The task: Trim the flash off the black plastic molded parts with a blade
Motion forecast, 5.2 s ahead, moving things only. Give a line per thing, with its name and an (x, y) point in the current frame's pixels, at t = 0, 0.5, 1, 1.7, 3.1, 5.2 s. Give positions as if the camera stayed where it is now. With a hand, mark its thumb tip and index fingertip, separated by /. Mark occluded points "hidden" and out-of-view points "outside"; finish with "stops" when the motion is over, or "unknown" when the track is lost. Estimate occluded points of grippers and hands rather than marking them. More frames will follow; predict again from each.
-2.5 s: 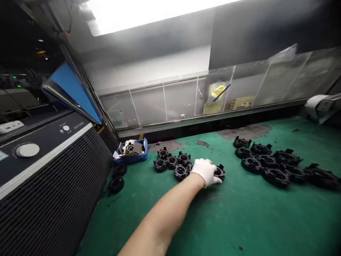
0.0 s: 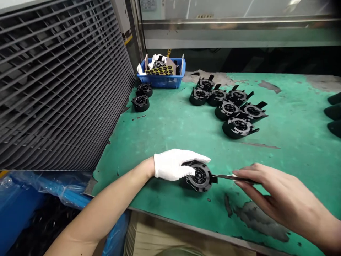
black round plastic molded part: (199, 176) (195, 183) (195, 182) (197, 181) (190, 172) (196, 172)
metal trimming blade: (230, 178) (208, 176) (206, 177) (209, 177) (201, 173) hidden
left hand: (195, 171)/(209, 163) (196, 169)/(212, 169) (196, 169)/(211, 170) (195, 164)/(211, 163) (197, 155)/(181, 157) (195, 158)/(197, 159)
right hand: (236, 179)/(229, 174) (218, 176)/(210, 175) (216, 177)/(209, 177) (221, 177)/(215, 178) (211, 176)/(212, 180) unknown

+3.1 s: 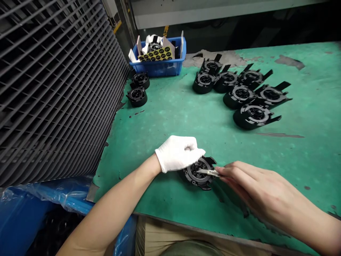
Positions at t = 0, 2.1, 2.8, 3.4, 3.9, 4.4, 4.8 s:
metal trimming blade: (212, 173) hidden (220, 171) (215, 169) (219, 171) (216, 170) (218, 174)
left hand: (206, 152)/(188, 155) (204, 156)/(206, 156) (204, 151)/(186, 155) (200, 149)/(185, 154) (198, 149)/(185, 154) stops

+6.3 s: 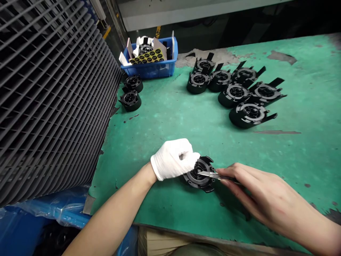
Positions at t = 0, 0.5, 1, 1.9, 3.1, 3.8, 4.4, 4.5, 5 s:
black round plastic molded part: (200, 173) (200, 173) (200, 173) (200, 172) (199, 174) (208, 176) (213, 174) stops
metal trimming blade: (213, 175) (213, 175) (213, 175) (212, 174) (220, 196) (225, 209) (233, 182) (230, 181) (231, 178)
left hand: (198, 152)/(183, 160) (198, 153)/(183, 160) (198, 152)/(183, 160) (198, 153)/(183, 160) (197, 151)/(183, 160) (212, 162)/(187, 171) (226, 197)/(220, 167) (227, 194)/(221, 172) (226, 195)/(220, 167)
right hand: (224, 181)/(221, 180) (224, 181)/(221, 180) (223, 179)/(220, 179) (221, 176)/(217, 176) (218, 185)/(203, 182) (234, 221)/(220, 196) (239, 193)/(231, 188) (237, 192)/(231, 191) (238, 190)/(236, 191)

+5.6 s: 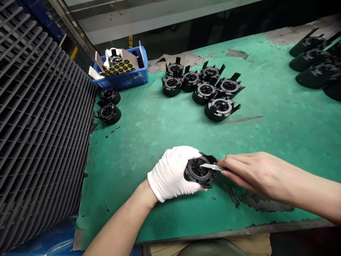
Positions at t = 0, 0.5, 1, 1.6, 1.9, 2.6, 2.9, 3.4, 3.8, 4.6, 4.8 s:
metal trimming blade: (214, 167) (215, 167) (214, 167) (213, 167) (214, 169) (215, 171) (214, 172) (216, 175) (212, 171) (215, 175) (215, 173)
left hand: (211, 186)/(203, 160) (212, 187)/(204, 160) (211, 187)/(204, 161) (207, 191)/(199, 164) (204, 190)/(201, 166) (206, 190)/(199, 157) (216, 194)/(199, 158) (209, 191)/(203, 164) (210, 192)/(201, 168) (213, 194)/(197, 149) (211, 188)/(198, 148)
right hand: (221, 172)/(230, 177) (221, 170)/(225, 175) (219, 169)/(224, 172) (218, 170)/(220, 173) (230, 167)/(217, 171) (230, 173)/(222, 174) (231, 170)/(225, 177) (225, 176)/(219, 170) (228, 176)/(223, 178) (225, 180)/(224, 178) (226, 180)/(227, 181)

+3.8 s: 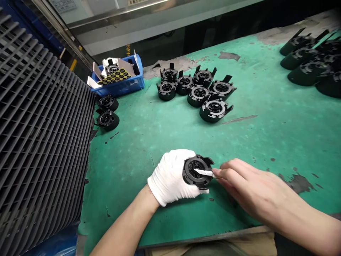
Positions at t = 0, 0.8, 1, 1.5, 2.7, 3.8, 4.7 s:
black round plastic molded part: (198, 171) (199, 172) (199, 172) (199, 172) (200, 176) (190, 183) (194, 186)
metal trimming blade: (208, 173) (211, 176) (211, 174) (227, 177) (218, 193) (224, 170) (195, 168)
left hand: (208, 193)/(198, 170) (211, 195)/(194, 151) (209, 189)/(195, 149) (200, 185)/(199, 150) (208, 190)/(206, 164) (210, 215)/(175, 158) (200, 203)/(190, 159)
right hand: (223, 176)/(219, 179) (221, 181)/(220, 179) (221, 181)/(223, 182) (226, 180)/(218, 174) (222, 176)/(205, 175) (235, 174)/(219, 168) (209, 157)/(194, 164)

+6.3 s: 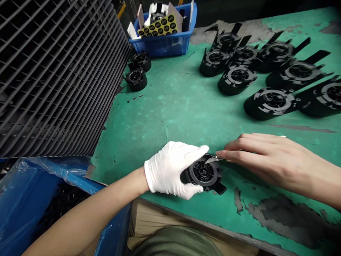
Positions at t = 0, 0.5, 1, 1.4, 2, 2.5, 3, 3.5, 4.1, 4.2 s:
right hand: (241, 154)/(217, 156) (242, 161)/(217, 152) (244, 151)/(218, 156) (247, 168)/(224, 163) (254, 171)/(221, 164) (255, 167)/(224, 161) (253, 169)/(220, 160) (237, 160)/(218, 146) (246, 157)/(222, 160) (247, 156)/(224, 161)

